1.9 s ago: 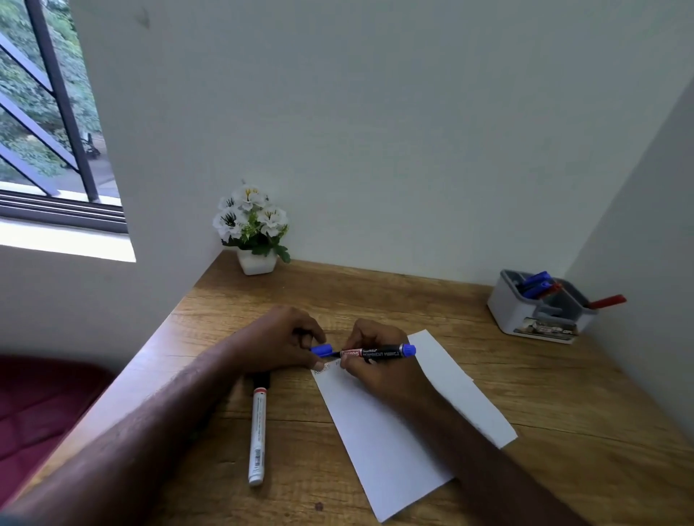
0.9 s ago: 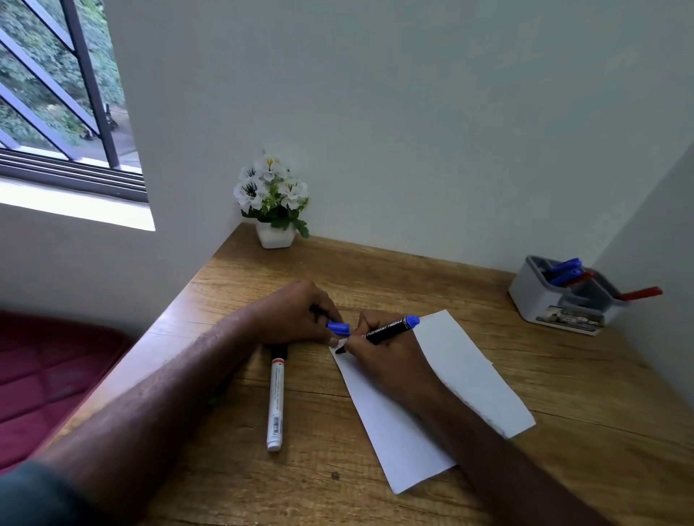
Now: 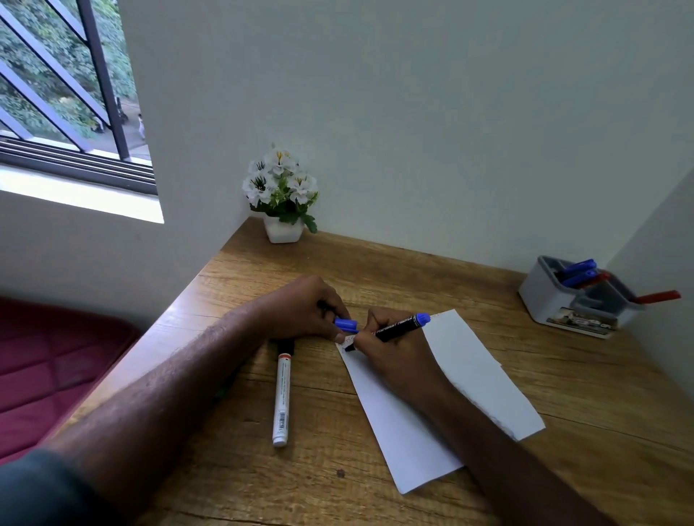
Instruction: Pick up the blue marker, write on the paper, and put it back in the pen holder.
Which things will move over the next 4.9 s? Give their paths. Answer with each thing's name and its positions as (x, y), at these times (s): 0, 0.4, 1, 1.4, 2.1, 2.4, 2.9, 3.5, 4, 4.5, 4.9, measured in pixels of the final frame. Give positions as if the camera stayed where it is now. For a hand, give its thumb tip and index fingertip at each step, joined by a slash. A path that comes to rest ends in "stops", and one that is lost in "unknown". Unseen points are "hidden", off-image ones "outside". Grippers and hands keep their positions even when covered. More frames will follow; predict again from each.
blue marker with black barrel: (390, 331) (389, 331) (391, 331) (391, 331) (396, 327) (396, 327) (400, 326) (399, 326) (420, 319) (405, 328) (404, 326)
right hand: (350, 334)/(375, 346) (352, 333)/(376, 346) (352, 333)/(378, 345) (351, 332)/(378, 345) (364, 325)/(384, 339) (365, 326)/(385, 340) (365, 324)/(387, 338) (366, 325)/(386, 338) (383, 319)/(400, 332) (371, 327)/(392, 339) (372, 325)/(391, 338)

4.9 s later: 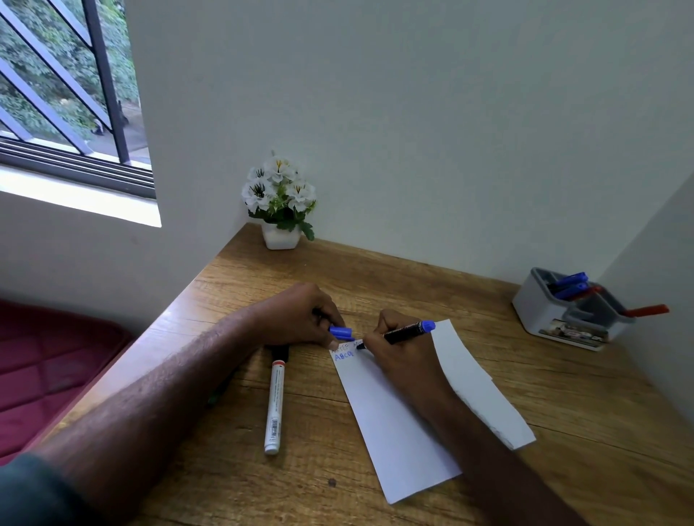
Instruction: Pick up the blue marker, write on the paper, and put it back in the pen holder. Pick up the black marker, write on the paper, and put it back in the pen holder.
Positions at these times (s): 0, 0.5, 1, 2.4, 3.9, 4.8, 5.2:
blue marker with black barrel: (398, 335) (404, 332) (407, 328) (396, 324) (396, 309) (644, 262) (636, 303)
blue marker cap: (340, 332) (340, 318) (348, 306) (345, 306) (353, 302) (685, 275) (664, 287)
left hand: (337, 341)/(348, 323) (339, 322)/(347, 312) (346, 312)/(360, 304) (349, 317)/(354, 310) (345, 297)/(364, 297) (537, 301)/(516, 310) (576, 303)/(551, 309)
right hand: (366, 333)/(386, 346) (372, 327)/(380, 332) (399, 318)/(387, 316) (381, 317)/(386, 325) (394, 308)/(393, 314) (680, 273)/(682, 255) (662, 307)/(663, 298)

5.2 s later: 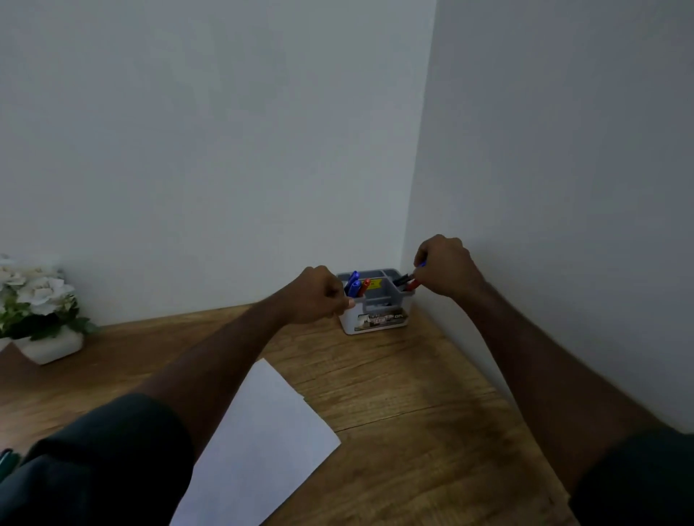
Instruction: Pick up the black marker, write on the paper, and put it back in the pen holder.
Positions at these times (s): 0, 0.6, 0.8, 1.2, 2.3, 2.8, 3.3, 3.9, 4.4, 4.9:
blue marker cap: (410, 262) (407, 278) stops
black marker with white barrel: outside outside outside outside outside (56, 455) (169, 378) (181, 413) stops
black marker cap: (16, 506) (16, 506) (16, 506) (16, 506) outside (46, 441) (117, 405) (139, 422) stops
left hand: (353, 300)/(339, 312) (337, 299)/(328, 311) (308, 307)/(299, 320) (106, 399)/(95, 420) outside (36, 457)/(55, 439) (131, 418)/(138, 417) (140, 414)/(148, 415) (138, 441)/(147, 416) (136, 440)/(145, 416)
right hand: (418, 276)/(418, 268) (400, 282)/(400, 263) (349, 285)/(344, 278) (140, 406)/(132, 418) outside/(2, 464) (35, 453)/(54, 433) (187, 389)/(176, 374) (150, 420)/(157, 423) (158, 428)/(176, 431) (156, 425)/(177, 429)

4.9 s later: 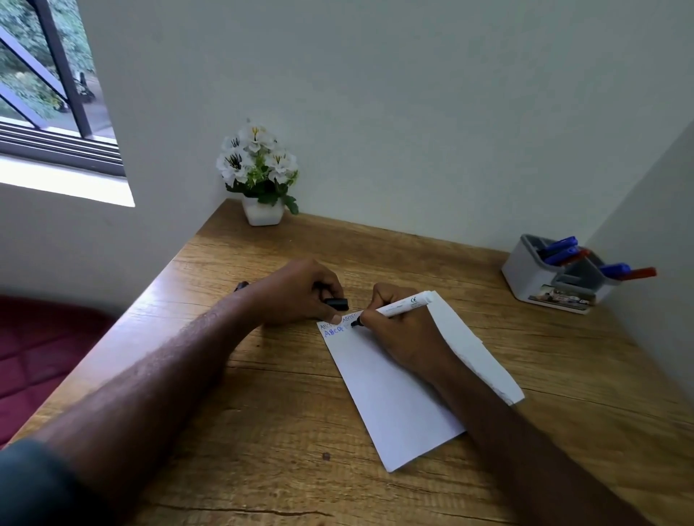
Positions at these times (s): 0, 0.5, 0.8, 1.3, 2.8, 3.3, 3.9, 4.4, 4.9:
black marker with white barrel: (395, 308) (394, 307) (397, 306) (395, 305) (405, 309) (408, 308) (408, 306) (415, 301) (415, 304)
right hand: (363, 311)/(379, 321) (364, 312)/(383, 322) (372, 308)/(389, 318) (370, 305)/(389, 317) (378, 311)/(394, 321) (382, 311)/(400, 321) (379, 309)/(404, 317) (386, 298)/(390, 303) (388, 309)/(406, 316)

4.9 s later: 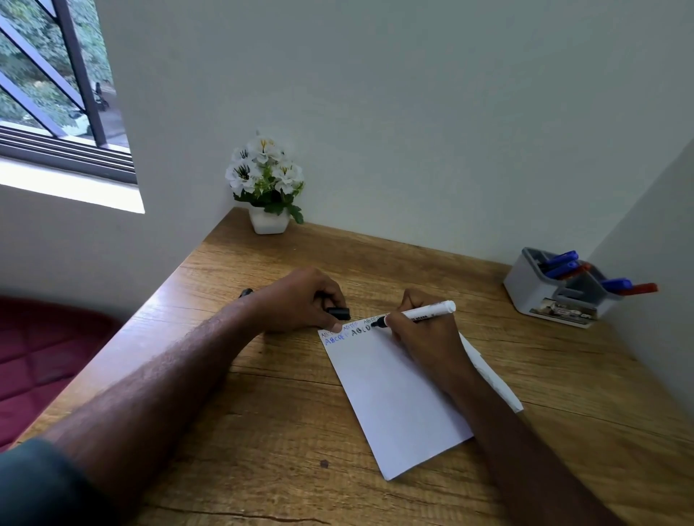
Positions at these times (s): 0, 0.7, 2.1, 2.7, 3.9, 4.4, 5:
black marker with white barrel: (415, 314) (416, 315) (426, 310) (420, 310) (437, 306) (419, 303) (407, 303)
black marker cap: (338, 312) (338, 313) (338, 313) (338, 313) (338, 313) (347, 292) (359, 296)
left hand: (341, 325)/(348, 310) (341, 325)/(348, 309) (341, 325)/(348, 309) (340, 325)/(348, 310) (340, 323)/(348, 309) (347, 299)/(358, 290) (356, 301)/(364, 298)
right hand: (389, 318)/(407, 326) (388, 319)/(413, 327) (395, 310)/(407, 315) (394, 313)/(412, 321) (406, 305)/(418, 313) (397, 301)/(397, 304) (386, 300)/(390, 312)

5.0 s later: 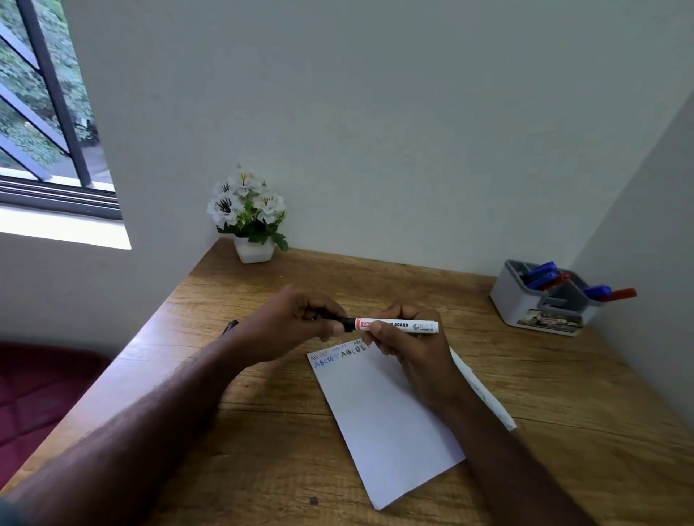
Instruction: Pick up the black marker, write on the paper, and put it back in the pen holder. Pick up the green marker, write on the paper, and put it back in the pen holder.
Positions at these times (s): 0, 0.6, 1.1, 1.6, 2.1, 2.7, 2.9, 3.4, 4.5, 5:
black marker with white barrel: (390, 325) (391, 323) (430, 284) (532, 264) (624, 275) (607, 282) (602, 284) stops
black marker cap: (343, 322) (347, 326) (393, 303) (562, 286) (648, 260) (617, 278) (608, 284) stops
green marker pen: hidden hidden hidden (233, 351) (233, 351) (233, 351) (233, 351) (233, 351) (340, 306) (402, 307)
green pen cap: hidden hidden hidden (247, 340) (247, 340) (247, 340) (247, 340) (247, 340) (330, 302) (342, 323)
left hand: (340, 327)/(348, 323) (345, 331)/(347, 337) (369, 319)/(370, 311) (473, 296)/(460, 309) (533, 282)/(525, 289) (513, 276)/(504, 281) (478, 280)/(470, 288) (266, 300)/(248, 318) (329, 309)/(335, 293) (339, 316)/(342, 320)
right hand: (370, 324)/(374, 336) (365, 320)/(382, 331) (407, 296)/(390, 293) (549, 276)/(547, 273) (634, 259)/(635, 263) (623, 259)/(614, 259) (555, 258)/(549, 258) (296, 327)/(294, 329) (340, 310)/(341, 308) (415, 300)/(398, 282)

